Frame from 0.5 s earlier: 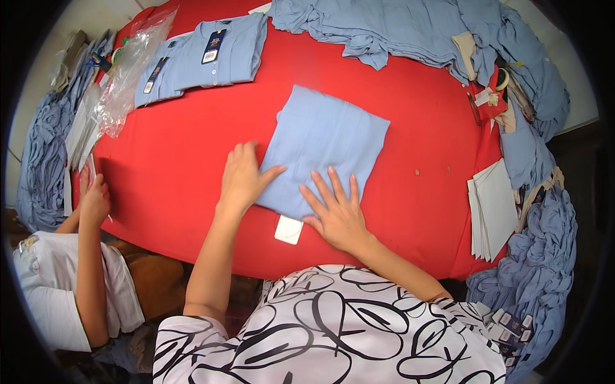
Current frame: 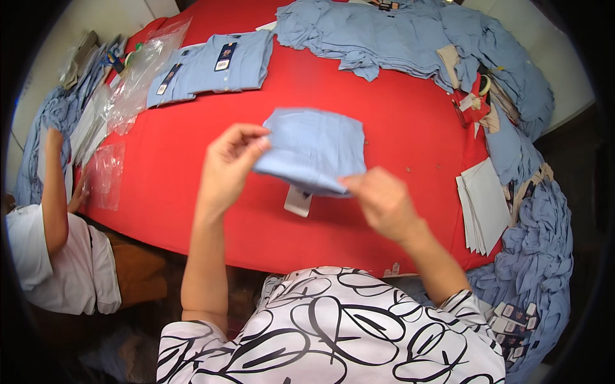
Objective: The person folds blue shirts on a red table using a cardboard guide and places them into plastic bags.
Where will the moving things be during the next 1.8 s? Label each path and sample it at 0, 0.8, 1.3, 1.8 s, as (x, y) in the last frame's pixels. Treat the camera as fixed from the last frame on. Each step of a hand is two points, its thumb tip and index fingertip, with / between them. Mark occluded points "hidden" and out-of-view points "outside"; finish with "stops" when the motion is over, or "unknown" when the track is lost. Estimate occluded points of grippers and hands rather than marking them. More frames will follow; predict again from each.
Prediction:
folded blue shirt with tag: (312, 151) (320, 179) (317, 177) (303, 153)
left hand: (267, 146)/(265, 127) (284, 125)/(282, 117) (282, 138)/(276, 137) (270, 147)/(263, 114)
right hand: (364, 191)/(346, 179) (351, 128)/(350, 119) (354, 142)/(350, 129) (340, 125)/(332, 97)

